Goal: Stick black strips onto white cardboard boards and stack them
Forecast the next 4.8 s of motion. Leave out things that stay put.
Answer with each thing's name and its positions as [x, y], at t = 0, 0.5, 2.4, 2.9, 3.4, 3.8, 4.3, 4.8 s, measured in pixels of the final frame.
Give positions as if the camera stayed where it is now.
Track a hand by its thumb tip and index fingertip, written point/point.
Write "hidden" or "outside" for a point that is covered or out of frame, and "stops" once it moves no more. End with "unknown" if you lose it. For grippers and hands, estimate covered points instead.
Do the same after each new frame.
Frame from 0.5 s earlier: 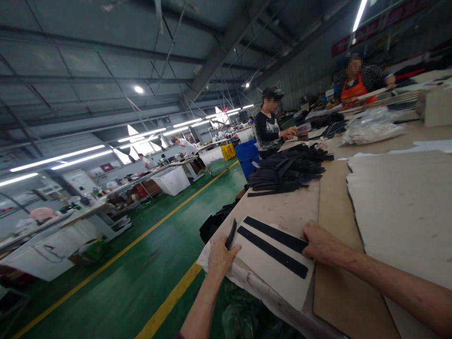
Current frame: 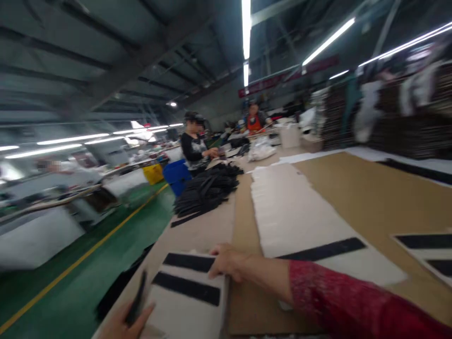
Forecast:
bundle of black strips: hidden hidden outside [449, 275] [444, 288] [422, 270] [412, 271] [400, 265]
white board with black back: [185, 294] [256, 227] outside outside outside outside outside outside
right hand: [211, 280]/[210, 262] [280, 205]/[275, 188] outside outside outside outside outside outside

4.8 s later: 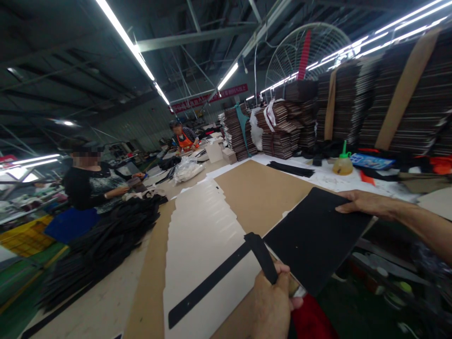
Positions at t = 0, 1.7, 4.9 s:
bundle of black strips: [264, 261] hidden outside
left hand: [290, 272]/[285, 270] outside outside

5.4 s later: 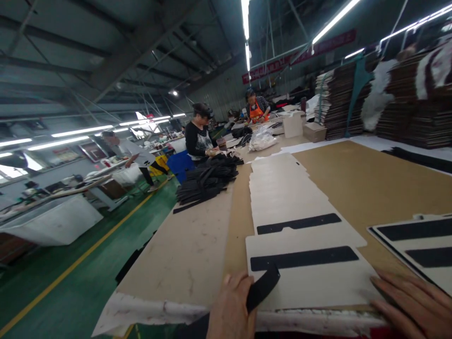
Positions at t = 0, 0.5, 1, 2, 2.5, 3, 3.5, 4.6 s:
bundle of black strips: [258, 292] [253, 289] [265, 292] [269, 295] [261, 297] [247, 287] [237, 279] [245, 288]
black strip: hidden hidden hidden hidden [281, 290] [357, 246] [300, 239] [294, 250]
left hand: [249, 306]/[257, 279] [276, 303]/[283, 333] [297, 313]/outside [302, 314]/outside [296, 321]/outside unknown

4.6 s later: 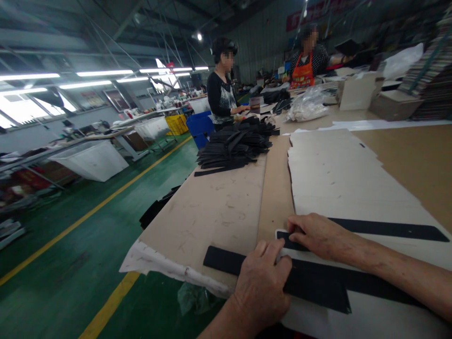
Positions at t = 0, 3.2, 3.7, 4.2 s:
bundle of black strips: [279, 279] hidden hidden [260, 265]
white board with black back: [364, 301] [345, 281] [348, 277] [366, 290]
black strip: [360, 259] [326, 259] [325, 252] [342, 244]
right hand: [294, 236]/[292, 238] [428, 262]/[436, 270] [420, 252]/[429, 265] [451, 281]/[372, 241]

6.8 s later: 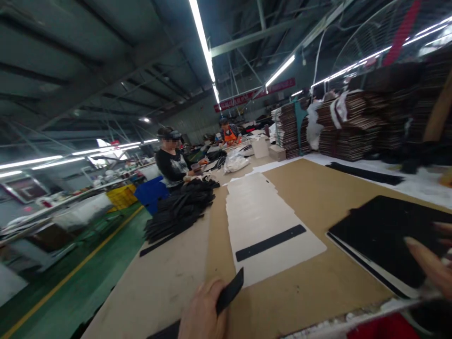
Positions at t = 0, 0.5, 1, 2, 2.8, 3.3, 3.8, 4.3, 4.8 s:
bundle of black strips: hidden [213, 335] [240, 316] [254, 314] [253, 314] outside [222, 321] [228, 324] [231, 324]
white board with black back: [277, 252] [281, 271] [285, 297] stops
black strip: hidden hidden hidden hidden [265, 300] [267, 275] [269, 252] [265, 264] [266, 267]

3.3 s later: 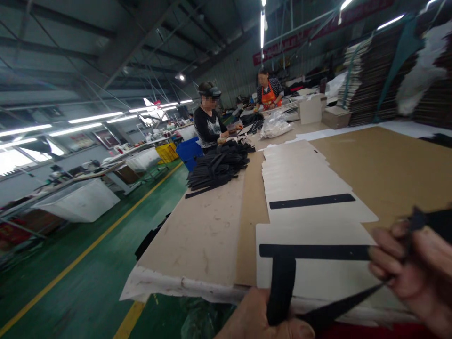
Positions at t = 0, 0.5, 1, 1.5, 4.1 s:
bundle of black strips: [280, 292] [256, 260] [259, 264] [261, 265] [244, 252]
black strip: [318, 240] [325, 220] [305, 229] [305, 232] [299, 229]
left hand: [308, 332]/outside [262, 267]/[272, 249] [268, 271]/[270, 246] [268, 270]/[270, 246] [267, 252]/[274, 229]

